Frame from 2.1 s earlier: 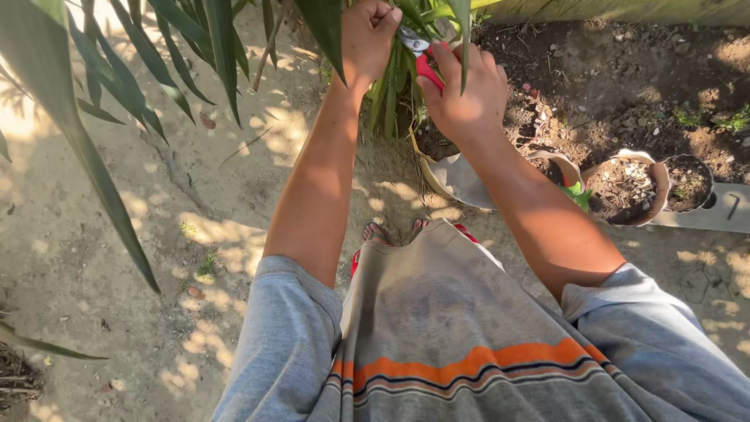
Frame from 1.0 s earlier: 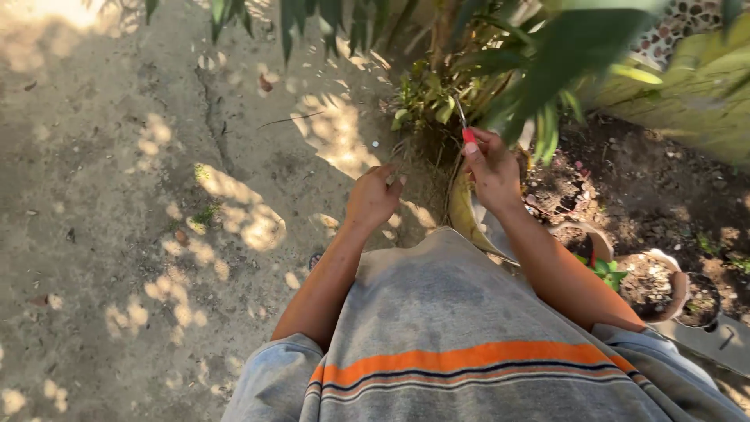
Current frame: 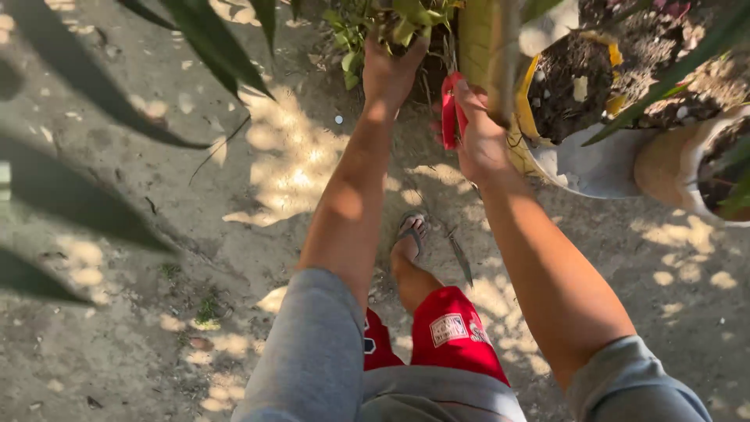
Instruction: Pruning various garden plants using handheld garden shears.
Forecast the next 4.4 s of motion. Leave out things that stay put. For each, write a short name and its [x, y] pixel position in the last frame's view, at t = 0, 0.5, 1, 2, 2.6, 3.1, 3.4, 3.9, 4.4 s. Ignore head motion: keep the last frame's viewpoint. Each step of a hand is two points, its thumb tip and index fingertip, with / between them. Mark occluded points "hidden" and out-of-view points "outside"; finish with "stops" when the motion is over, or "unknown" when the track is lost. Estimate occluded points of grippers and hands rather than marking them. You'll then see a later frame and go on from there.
red-handled garden shears: [452, 101] [447, 111] [445, 105] [414, 141] [397, 148] [414, 173] [454, 107] [496, 60] hidden
thin dry vine stem with withered leaf: hidden hidden hidden [346, 133] [377, 167] hidden hidden hidden hidden
left hand: [422, 43]/[378, 26] [408, 36]/[387, 8] [352, 77]/[357, 88] [334, 139]/[336, 141] [371, 171]/[373, 170] [380, 228]/[373, 213] [423, 63]/[427, 36] [444, 1]/outside [439, 16]/outside
right hand: [465, 86]/[448, 91] [455, 101]/[446, 100] [450, 97]/[443, 90] [418, 127]/[413, 130] [381, 140]/[387, 153] [415, 168]/[411, 169] [460, 99]/[451, 98] [504, 25]/[495, 20] [486, 65]/[491, 65]

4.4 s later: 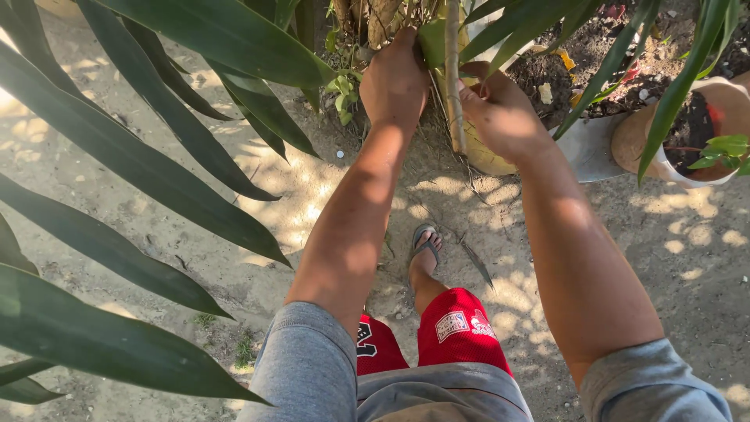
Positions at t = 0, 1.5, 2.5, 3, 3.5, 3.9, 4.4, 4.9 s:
red-handled garden shears: hidden [439, 71] [405, 45] [395, 32] [393, 62] [420, 80] [402, 116] [418, 190]
left hand: [415, 62]/[414, 45] [397, 74]/[410, 60] [387, 120]/[389, 114] [382, 134]/[385, 129] [388, 192]/[390, 192] [368, 6]/outside [335, 4]/outside [314, 141]/[325, 148]
right hand: [458, 93]/[463, 91] [428, 54]/[437, 66] [405, 51]/[416, 54] [397, 35]/[414, 34] [393, 67]/[409, 81] [425, 63]/[427, 77] [410, 98]/[407, 105] [392, 194]/[426, 185]

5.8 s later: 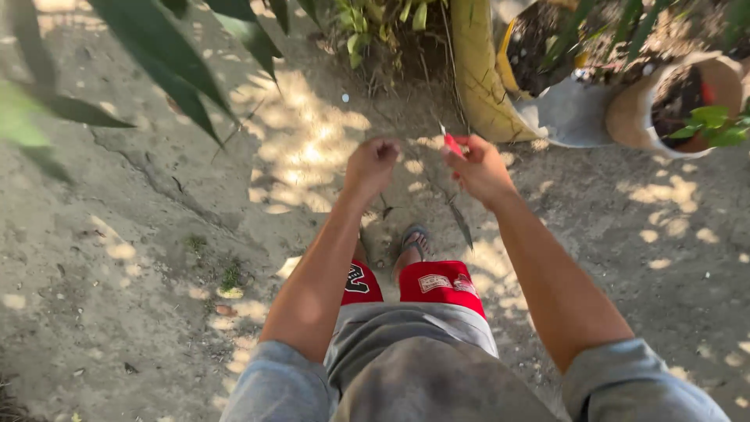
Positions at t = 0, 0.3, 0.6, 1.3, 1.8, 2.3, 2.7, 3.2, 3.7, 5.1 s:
red-handled garden shears: [452, 144] [422, 74] [405, 50] [407, 64] [416, 58] [413, 62] [420, 56] [411, 28] [424, 45] [445, 47]
left hand: [395, 147]/[397, 145] [387, 70]/[385, 73] [389, 27]/[388, 21] [388, 57]/[390, 59] [403, 41]/[404, 39] [399, 49]/[406, 49] [399, 98]/[402, 94] [392, 17]/[398, 19] [402, 85]/[406, 75] [422, 95]/[420, 78]
right hand: [447, 146]/[448, 141] [417, 70]/[420, 75] [404, 50]/[404, 50] [405, 66]/[408, 65] [410, 64]/[417, 54] [407, 71]/[415, 57] [414, 65]/[421, 56] [413, 37]/[413, 19] [423, 46]/[425, 42] [447, 36]/[447, 39]

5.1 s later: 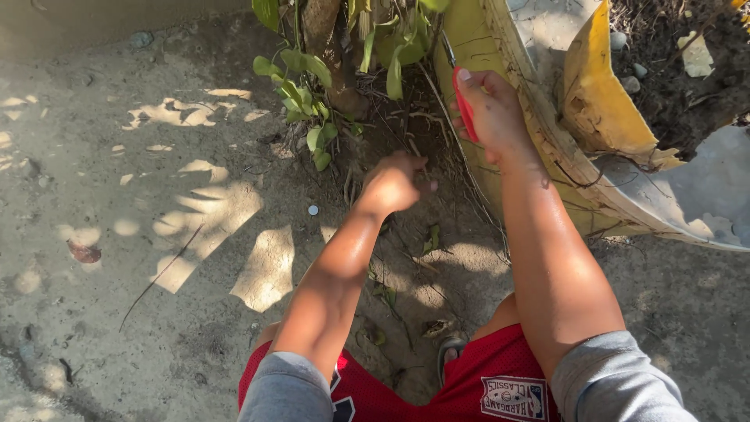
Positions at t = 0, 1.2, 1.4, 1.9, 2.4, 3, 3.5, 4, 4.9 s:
red-handled garden shears: [462, 94] [403, 62] [399, 56] [438, 54] [467, 56] [466, 52] [448, 108] [379, 164] outside
left hand: [432, 182]/[422, 157] [368, 89]/[365, 103] [370, 101]/[367, 116] [395, 16]/outside outside outside [404, 180]/[407, 176] [351, 196]/[347, 213] outside
right hand: [464, 72]/[461, 83] [405, 57]/[397, 47] [400, 54]/[400, 61] [444, 41]/[437, 38] [485, 27]/[470, 28] [490, 33]/[469, 27] [445, 91]/[442, 100] [379, 144]/[373, 157] outside

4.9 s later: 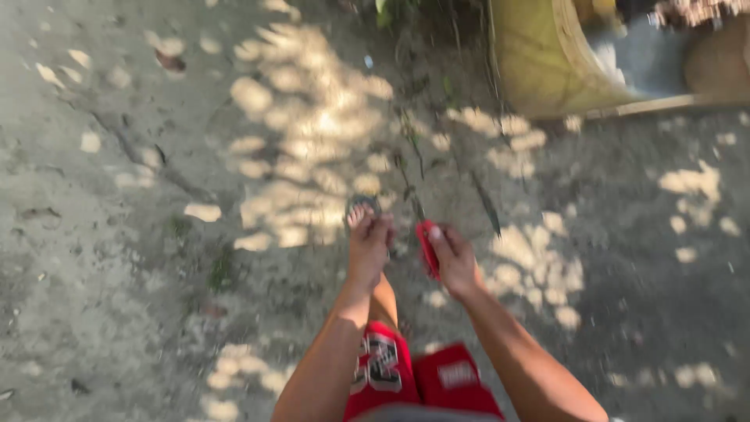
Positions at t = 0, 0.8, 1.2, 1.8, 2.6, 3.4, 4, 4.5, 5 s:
red-handled garden shears: [428, 240] outside outside outside outside outside outside outside outside
left hand: [381, 228]/[385, 233] outside outside outside outside outside outside outside outside
right hand: [429, 232]/[417, 236] outside outside outside outside outside outside outside outside

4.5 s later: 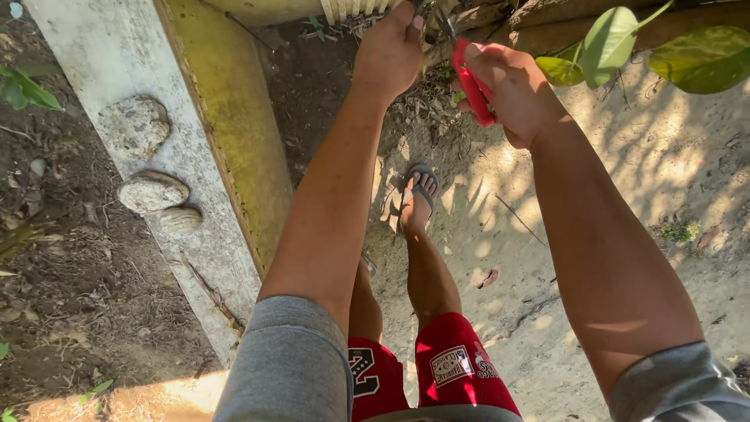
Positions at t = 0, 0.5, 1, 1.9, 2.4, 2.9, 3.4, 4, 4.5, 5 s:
red-handled garden shears: [468, 73] [470, 60] [494, 59] [503, 82] [564, 73] [574, 58] [510, 60] [553, 68] [519, 95] [525, 62]
left hand: [420, 19]/[416, 17] [414, 42]/[412, 57] outside [420, 77]/[416, 81] outside outside [427, 90]/[410, 50] outside outside [470, 46]/[463, 66]
right hand: [476, 46]/[463, 56] [470, 39]/[465, 61] [496, 56]/[487, 59] [507, 65]/[498, 69] [608, 46]/[554, 44] [636, 15]/[573, 18] [514, 26]/[497, 31] [594, 45]/[558, 50] [551, 63]/[512, 81] [534, 50]/[511, 53]

